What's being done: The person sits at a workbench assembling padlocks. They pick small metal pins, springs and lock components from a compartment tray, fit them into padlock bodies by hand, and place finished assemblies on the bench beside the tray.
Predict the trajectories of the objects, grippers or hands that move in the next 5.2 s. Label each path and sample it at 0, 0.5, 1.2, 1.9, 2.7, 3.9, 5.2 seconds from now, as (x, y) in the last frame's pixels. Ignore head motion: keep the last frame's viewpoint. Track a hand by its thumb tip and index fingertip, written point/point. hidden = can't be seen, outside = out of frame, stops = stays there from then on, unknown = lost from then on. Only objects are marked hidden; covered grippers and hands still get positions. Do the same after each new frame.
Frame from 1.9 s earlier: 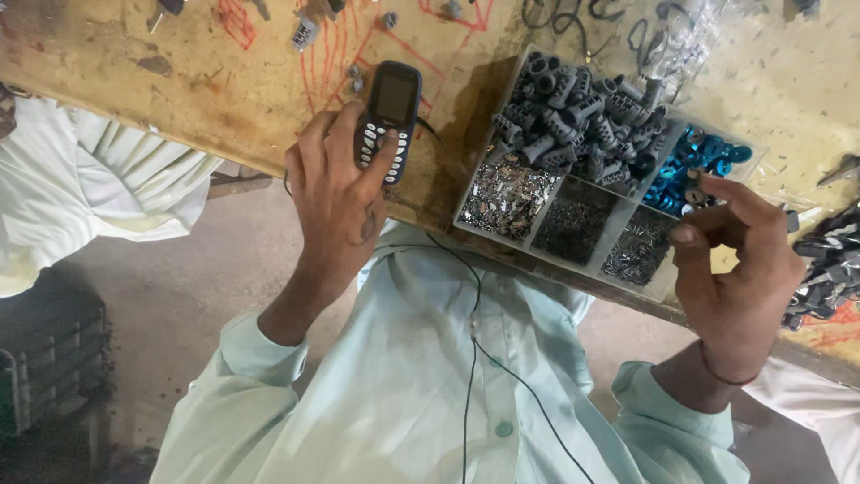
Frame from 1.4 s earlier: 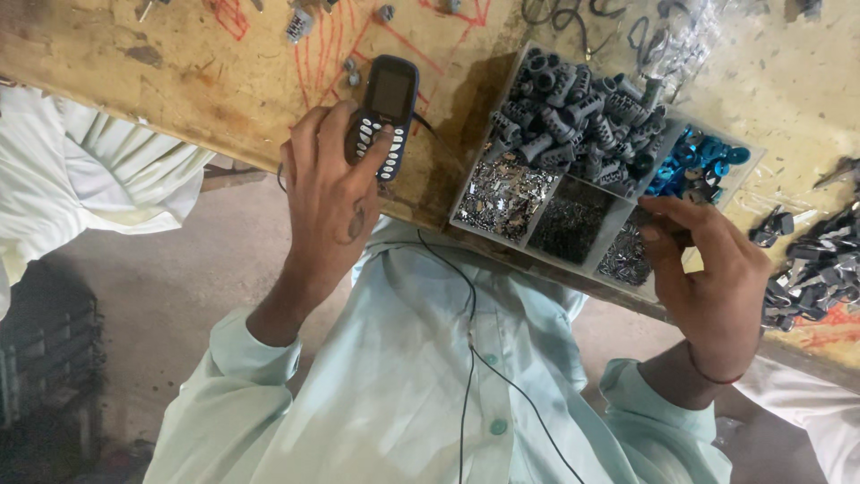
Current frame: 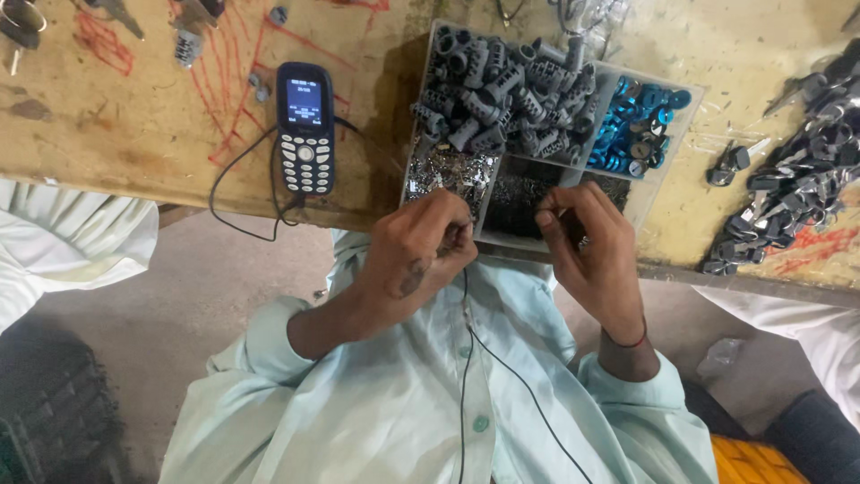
left hand: (472, 237)/(462, 225) (504, 230)/(515, 223) (523, 262)/(530, 251) (535, 235)/(535, 223) (534, 257)/(543, 251) (583, 237)/(591, 236) (513, 258)/(514, 251)
right hand: (546, 214)/(553, 202) (547, 239)/(546, 239) (539, 259)/(538, 253) (598, 204)/(604, 195) (543, 266)/(552, 257) (593, 243)/(609, 224) (562, 177)/(580, 150)

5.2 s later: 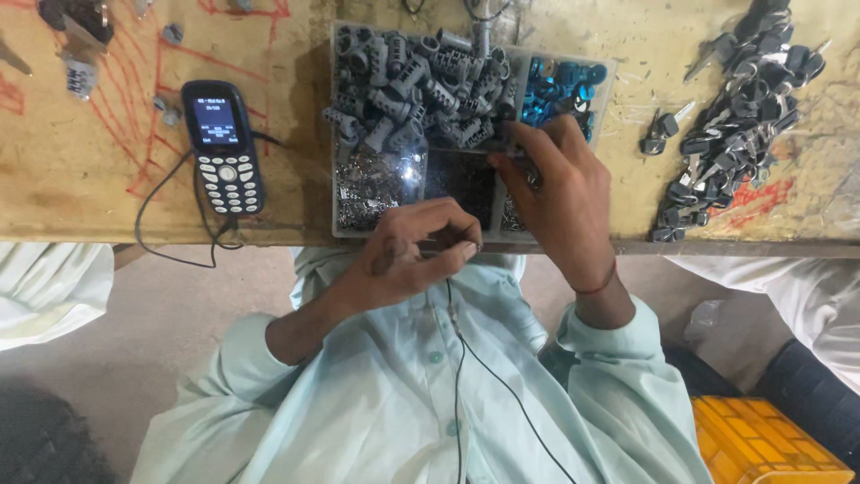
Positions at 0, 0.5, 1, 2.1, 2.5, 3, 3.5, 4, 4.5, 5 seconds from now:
grey slotted lock cylinder: hidden (512, 224) (504, 236) (498, 234) (493, 237) hidden hidden hidden hidden (501, 227)
blue metal lock cap: hidden hidden hidden hidden hidden hidden hidden (588, 97) (599, 104) (513, 235)
left hand: (466, 251)/(468, 244) (493, 242)/(495, 240) (490, 245)/(484, 241) (482, 236)/(476, 235) (481, 238)/(467, 233) (477, 240)/(477, 221) (486, 235)/(488, 227) (485, 236)/(486, 227) (483, 238)/(491, 226) (478, 258)/(487, 245)
right hand: (506, 165)/(518, 137) (504, 238)/(500, 204) (503, 232)/(517, 215) (519, 236)/(497, 210) (508, 235)/(503, 219) (539, 184)/(532, 170) (585, 100)/(594, 95) (574, 95)/(588, 84) (614, 95)/(612, 95) (522, 244)/(525, 221)

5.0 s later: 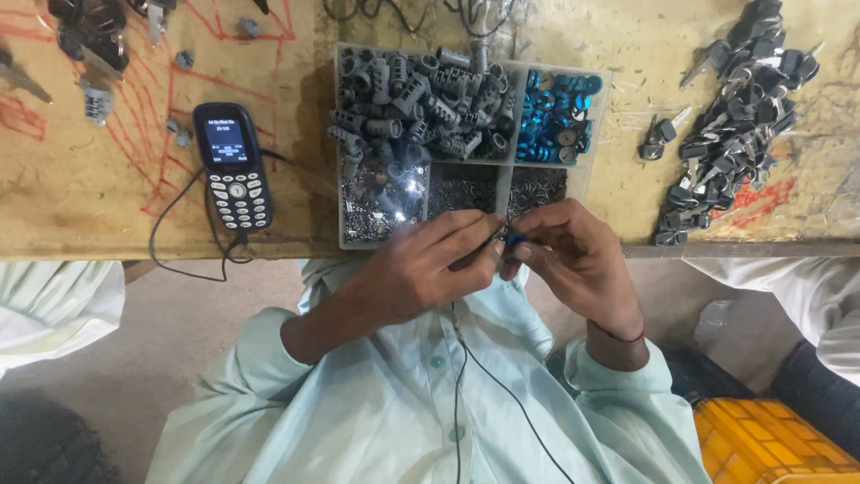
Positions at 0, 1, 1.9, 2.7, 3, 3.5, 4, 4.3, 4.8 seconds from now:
grey slotted lock cylinder: (501, 234) hidden hidden (627, 143) stops
blue metal lock cap: (515, 241) (501, 251) hidden (629, 155) stops
pair of black-headed keys: (660, 137) (683, 148) (611, 223) (626, 179) stops
left hand: (480, 265)/(488, 252) (494, 260)/(506, 234) (497, 285)/(495, 229) (412, 248)/(404, 234) (452, 233)/(456, 220) (472, 235)/(482, 212) stops
right hand: (523, 250)/(526, 227) (669, 134)/(684, 129) (615, 218)/(623, 160) (477, 217)/(479, 203) (498, 213)/(499, 200) (506, 229)/(506, 218) (502, 233)/(501, 225) (504, 228)/(505, 219) (505, 226)/(506, 220)

